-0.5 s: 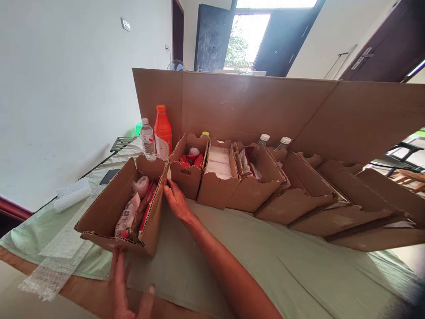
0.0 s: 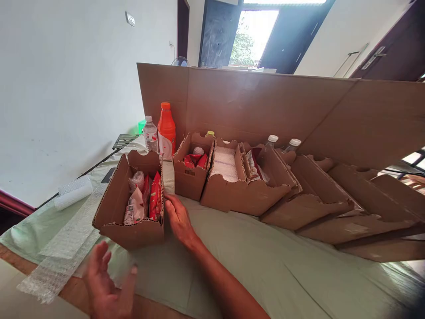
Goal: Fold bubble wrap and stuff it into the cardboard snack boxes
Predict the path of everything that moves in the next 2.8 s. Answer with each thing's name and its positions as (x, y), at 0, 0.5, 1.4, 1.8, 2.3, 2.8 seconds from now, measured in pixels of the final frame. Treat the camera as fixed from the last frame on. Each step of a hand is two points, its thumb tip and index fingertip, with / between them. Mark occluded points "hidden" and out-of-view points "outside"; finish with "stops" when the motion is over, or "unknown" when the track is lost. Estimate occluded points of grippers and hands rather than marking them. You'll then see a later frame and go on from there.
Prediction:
open cardboard box with red and white snack packets: (133, 200) (150, 182) (162, 161) (163, 162) (164, 161) (160, 162)
left hand: (134, 260)/(97, 242) (142, 212)/(140, 204) (157, 184)/(154, 183) (154, 187)/(151, 179) (154, 184)/(152, 181) (149, 189)/(141, 179)
right hand: (166, 201)/(160, 195) (166, 216)/(168, 200) (163, 222)/(161, 213) (181, 189)/(186, 168) (185, 173)/(180, 172) (212, 245)/(205, 235)

